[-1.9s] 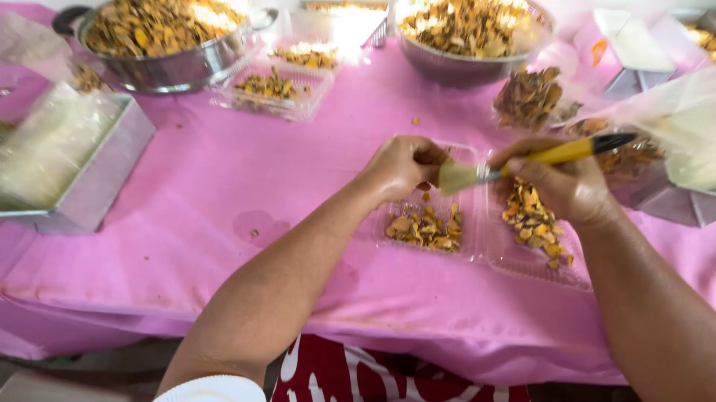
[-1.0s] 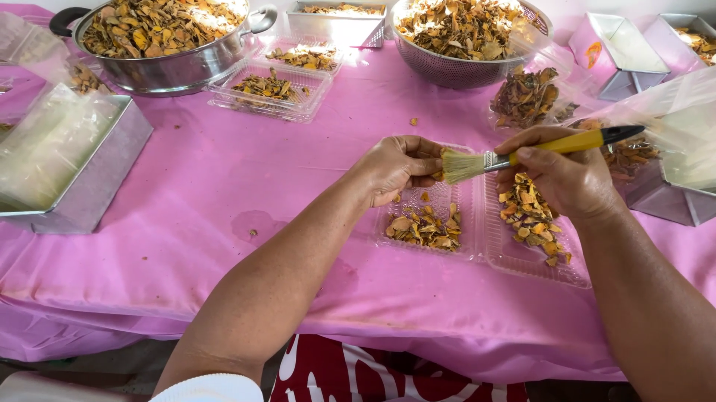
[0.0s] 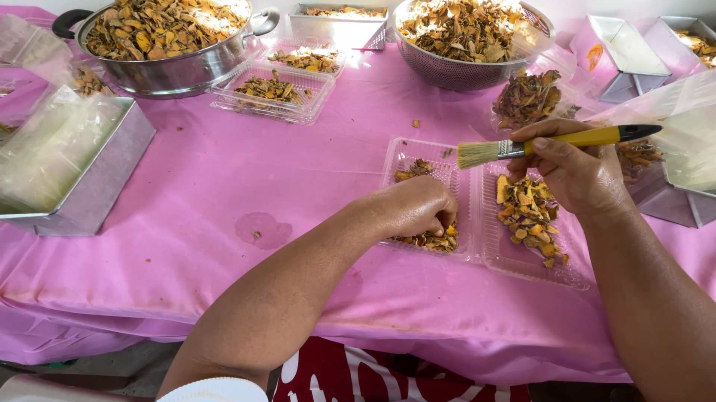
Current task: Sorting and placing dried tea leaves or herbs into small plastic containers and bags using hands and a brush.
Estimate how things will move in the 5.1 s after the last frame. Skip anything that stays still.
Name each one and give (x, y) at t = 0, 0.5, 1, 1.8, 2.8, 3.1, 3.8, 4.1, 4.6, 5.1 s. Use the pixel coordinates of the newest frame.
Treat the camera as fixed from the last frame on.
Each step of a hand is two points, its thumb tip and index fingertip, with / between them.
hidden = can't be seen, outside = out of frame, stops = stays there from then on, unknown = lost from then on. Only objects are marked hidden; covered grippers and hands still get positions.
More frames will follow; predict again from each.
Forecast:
yellow-handled brush: (558, 142) (559, 142) (556, 143) (554, 148) (563, 143) (565, 143) (560, 146) (565, 146) (552, 167) (560, 155)
round orange dried slice: hidden hidden hidden hidden hidden hidden hidden (432, 209) (451, 204) (441, 168)
left hand: (438, 235)/(444, 232) (427, 219)/(447, 214) (413, 214)/(435, 229) (448, 168)/(448, 157) (425, 170)/(453, 151) (436, 249)/(451, 229) (408, 208)/(439, 223) (440, 206)/(459, 200) (454, 195)/(468, 174) (438, 158)/(440, 142)
right hand: (537, 144)/(516, 138) (538, 145)/(518, 137) (537, 146)/(515, 137) (540, 155)/(518, 144) (545, 150)/(525, 142) (548, 149)/(525, 138) (544, 152)/(520, 142) (554, 153)/(526, 140) (536, 179)/(515, 171) (543, 163)/(521, 153)

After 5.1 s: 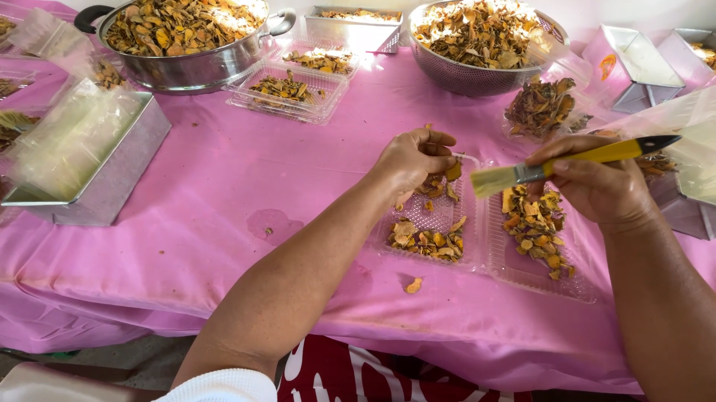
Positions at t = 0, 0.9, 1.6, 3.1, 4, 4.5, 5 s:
curled yellow dried slice: hidden hidden hidden hidden (474, 213) (468, 165) (473, 162)
left hand: (450, 161)/(453, 145) (439, 221)/(453, 227) (430, 239)/(437, 233) (455, 244)/(447, 236) (462, 225)/(464, 214) (467, 178)/(464, 171) (466, 177)/(467, 170)
right hand: (558, 169)/(535, 159) (562, 164)/(538, 152) (559, 166)/(535, 153) (556, 164)/(533, 155) (555, 168)/(530, 158) (567, 156)/(543, 145) (549, 176)/(526, 167)

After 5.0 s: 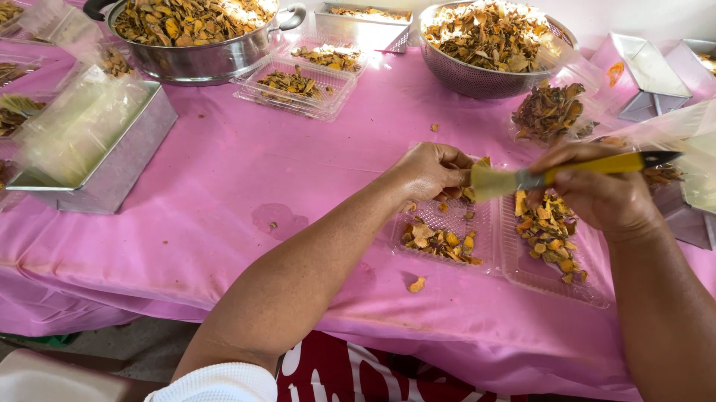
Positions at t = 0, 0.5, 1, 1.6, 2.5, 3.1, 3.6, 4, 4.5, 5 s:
yellow-handled brush: (575, 170) (567, 173) (551, 188) (581, 159) (572, 161) (569, 164) (569, 164) (572, 163) (577, 161) (570, 174)
curled yellow dried slice: (481, 164) (474, 142) (475, 141) (471, 132) hidden hidden hidden hidden hidden hidden
small orange dried slice: hidden hidden hidden hidden hidden hidden hidden hidden (460, 199) (464, 159)
left hand: (474, 178)/(475, 172) (473, 154)/(474, 155) (473, 155)/(475, 154) (469, 149)/(469, 143) (437, 234)/(457, 237) (432, 245)/(446, 250) (434, 235)/(446, 248) (429, 222)/(450, 240) (445, 206)/(469, 193) (462, 167)/(465, 148)
right hand: (559, 180)/(536, 171) (549, 184)/(527, 172) (530, 202)/(507, 193) (555, 166)/(539, 154) (546, 166)/(530, 156) (541, 169)/(526, 158) (544, 168)/(527, 156) (545, 167)/(529, 156) (550, 163)/(534, 152) (548, 183)/(528, 171)

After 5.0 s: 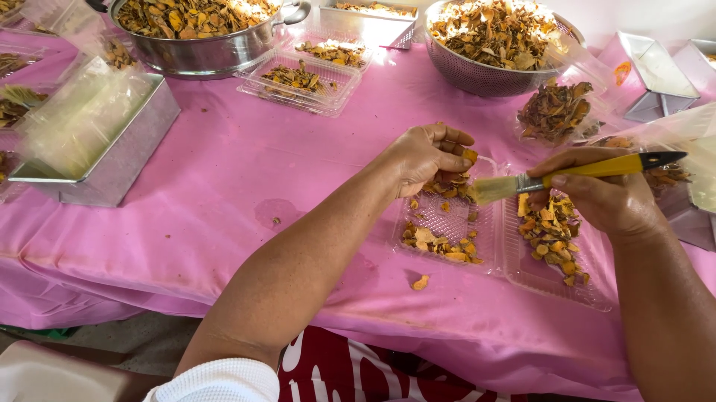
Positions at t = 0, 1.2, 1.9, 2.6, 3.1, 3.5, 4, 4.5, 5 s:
yellow-handled brush: (578, 173) (598, 159) (598, 160) (590, 164) (588, 166) (584, 167) (579, 168) (575, 170) (571, 171)
left hand: (468, 165)/(471, 146) (453, 157)/(461, 144) (440, 215)/(455, 226) (448, 224)/(469, 240) (454, 249)/(473, 241) (451, 252)/(461, 245) (449, 255)/(462, 250) (439, 244)/(461, 250) (437, 256)/(463, 251)
right hand: (556, 182)/(536, 170) (589, 161)/(561, 149) (583, 164)/(556, 152) (576, 168)/(548, 155) (572, 171)/(546, 156) (569, 172)/(542, 158) (560, 174)/(536, 160) (552, 174)/(532, 162) (545, 175)/(527, 164)

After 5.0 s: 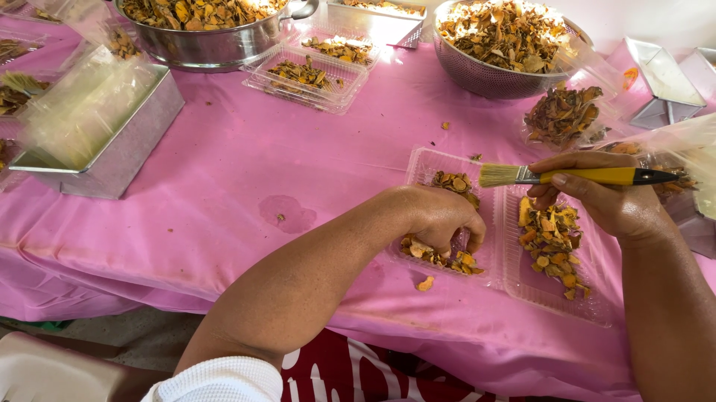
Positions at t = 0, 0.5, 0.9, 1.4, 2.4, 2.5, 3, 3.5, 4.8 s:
yellow-handled brush: (580, 175) (576, 177) (572, 179) (566, 182) (566, 183) (566, 182) (568, 183) (571, 181) (589, 181)
flat tan dried slice: hidden hidden hidden hidden (419, 252) (419, 252) (419, 252) (419, 252) (481, 144)
left hand: (441, 257)/(467, 252) (448, 246)/(466, 253) (450, 242)/(465, 254) (450, 255)/(466, 253) (445, 250)/(469, 235) (436, 247)/(459, 232) (446, 259)/(481, 227) (419, 254)/(446, 235) (470, 137)/(470, 109)
right hand: (554, 179)/(535, 167) (551, 180)/(534, 167) (547, 183)/(529, 170) (541, 186)/(524, 173) (541, 188)/(525, 173) (541, 188)/(525, 173) (544, 187)/(526, 172) (546, 185)/(529, 171) (562, 187)/(541, 172)

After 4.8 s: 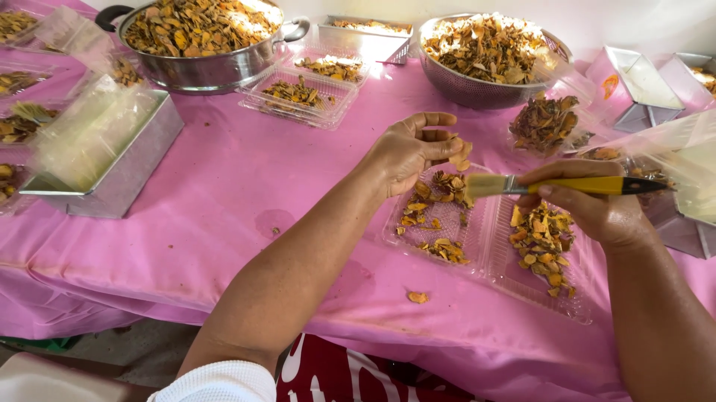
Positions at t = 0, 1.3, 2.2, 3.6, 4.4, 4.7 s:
yellow-handled brush: (566, 185) (519, 194) (581, 177) (560, 181) (554, 205) (580, 177)
oval orange dried slice: (417, 297) (417, 297) (417, 297) (417, 297) (462, 191) (467, 142)
left hand: (453, 148)/(453, 122) (402, 247)/(431, 237) (452, 200)/(458, 175) (425, 221)/(450, 232) (459, 201)/(465, 191) (469, 151)/(466, 146)
right hand: (542, 192)/(522, 178) (506, 199)/(495, 190) (558, 181)/(537, 166) (533, 184)/(518, 174) (524, 213)/(503, 197) (548, 179)/(532, 166)

